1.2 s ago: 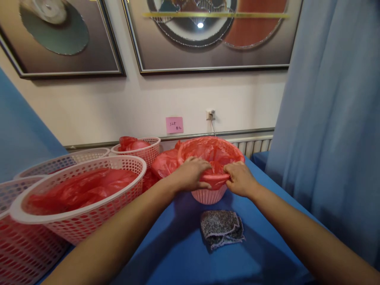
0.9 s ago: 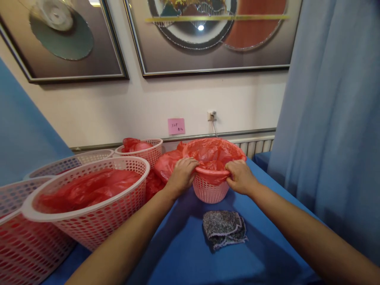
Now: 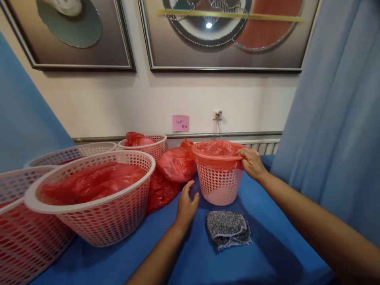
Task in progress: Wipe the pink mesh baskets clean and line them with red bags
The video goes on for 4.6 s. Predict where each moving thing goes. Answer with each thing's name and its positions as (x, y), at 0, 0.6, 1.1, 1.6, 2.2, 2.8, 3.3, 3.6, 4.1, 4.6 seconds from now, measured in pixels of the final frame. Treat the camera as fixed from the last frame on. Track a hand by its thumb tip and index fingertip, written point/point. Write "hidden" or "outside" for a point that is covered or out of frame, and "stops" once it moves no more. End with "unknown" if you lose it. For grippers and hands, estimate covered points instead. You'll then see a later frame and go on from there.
left hand: (199, 193)/(195, 182) (207, 168)/(204, 175) (201, 166)/(198, 175) (194, 166)/(190, 162) (215, 158)/(207, 168) unknown
right hand: (243, 160)/(237, 160) (245, 173)/(240, 160) (250, 176)/(248, 160) (250, 176)/(248, 161) (241, 170)/(241, 152) (227, 167)/(227, 169) (235, 172)/(233, 169) (232, 178)/(229, 174) (234, 171)/(232, 167) (241, 162)/(247, 151)

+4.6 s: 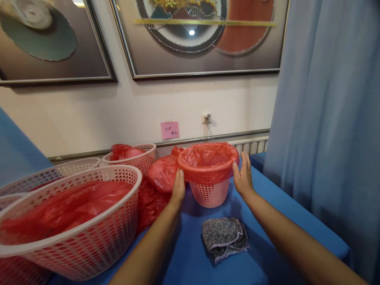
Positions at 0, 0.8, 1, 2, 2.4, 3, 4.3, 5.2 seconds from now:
pink mesh basket with red liner: (209, 173) (209, 173) (208, 173) (206, 173) (226, 161) (239, 150) stops
right hand: (232, 166)/(237, 153) (230, 174)/(231, 163) (232, 175)/(234, 163) (227, 170)/(226, 165) (241, 152)/(248, 152) (243, 144)/(246, 144) (213, 186)/(217, 177) (207, 206)/(206, 203)

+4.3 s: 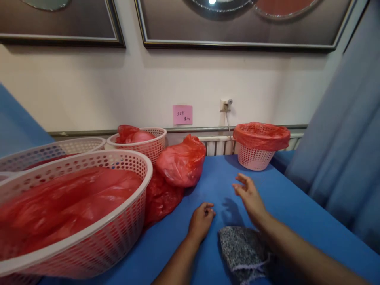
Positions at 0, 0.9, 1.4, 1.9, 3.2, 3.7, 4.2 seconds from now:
pale pink mesh basket: (74, 215) (74, 215) (81, 216) (132, 204) (226, 190) (237, 192) (245, 188)
filled red plastic bag: (68, 203) (68, 203) (68, 203) (140, 208) (238, 197) (166, 203) (99, 209)
left hand: (214, 210)/(215, 206) (212, 216)/(210, 208) (91, 247)/(80, 236) outside (234, 172)/(235, 166) unknown
right hand: (234, 185)/(238, 175) (223, 207)/(222, 204) (223, 207)/(223, 205) unknown

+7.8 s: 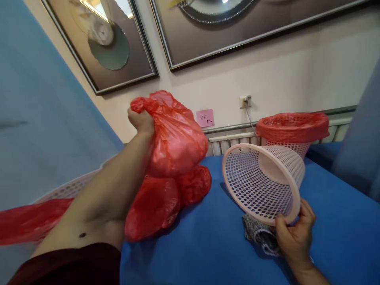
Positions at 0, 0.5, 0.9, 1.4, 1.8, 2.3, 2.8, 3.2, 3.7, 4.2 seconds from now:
pale pink mesh basket: (266, 180) (266, 180) (265, 181) (270, 177) (256, 176) (236, 168) (233, 165) (236, 165) (230, 168) (233, 166)
filled red plastic bag with bunched top: hidden (158, 166) (154, 166) (148, 165) stops
gray speckled cloth: (261, 235) (261, 235) (261, 235) (261, 235) (279, 230) (260, 202) (233, 187) (232, 186) (247, 176) (237, 179)
right hand: (278, 213)/(294, 198) (278, 214)/(295, 198) (278, 214)/(294, 198) (266, 211)/(271, 215) (247, 230)/(241, 220) (265, 208)/(264, 189) (238, 199)/(235, 180) (240, 195)/(235, 179) (241, 187)/(253, 168) (237, 196)/(236, 178)

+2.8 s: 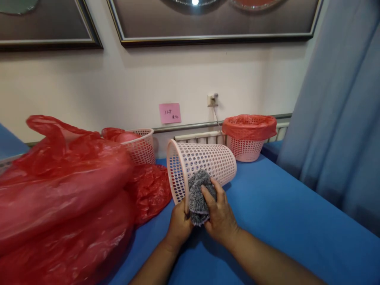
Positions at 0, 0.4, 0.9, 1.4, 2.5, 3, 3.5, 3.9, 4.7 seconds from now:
pale pink mesh basket: (201, 169) (203, 169) (197, 173) (200, 170) (211, 170) (206, 170) (202, 172) (207, 170) (205, 169)
gray speckled cloth: (200, 196) (200, 195) (217, 180) (205, 185) (205, 192) (215, 187) (210, 189) (206, 190) (209, 192)
left hand: (202, 209)/(201, 195) (192, 199)/(192, 189) (183, 201)/(181, 190) (192, 205)/(192, 199) (201, 212)/(203, 204) (201, 220)/(205, 211) (201, 210)/(203, 199) (200, 216)/(205, 210) (205, 212)/(205, 198)
right hand: (206, 211)/(202, 187) (208, 205)/(203, 187) (209, 195)/(221, 171) (205, 206)/(204, 185) (212, 208)/(204, 192) (219, 203)/(217, 182) unknown

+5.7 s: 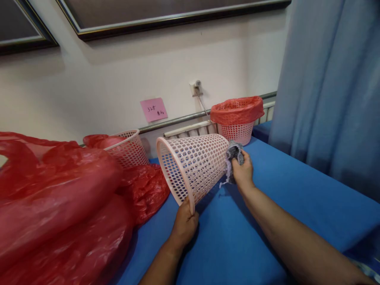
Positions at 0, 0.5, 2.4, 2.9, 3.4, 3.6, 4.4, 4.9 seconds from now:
pale pink mesh basket: (193, 166) (195, 164) (190, 165) (194, 164) (196, 162) (196, 161) (198, 161) (196, 162)
gray speckled cloth: (233, 157) (204, 174) (211, 162) (236, 163) (202, 177) (199, 180) (206, 168) (214, 162)
right hand: (233, 159)/(237, 150) (211, 192)/(207, 174) (216, 177)/(217, 160) (236, 157)/(237, 152) (209, 201)/(203, 181) (206, 199)/(199, 181) (213, 184)/(209, 167) (217, 176)/(217, 159)

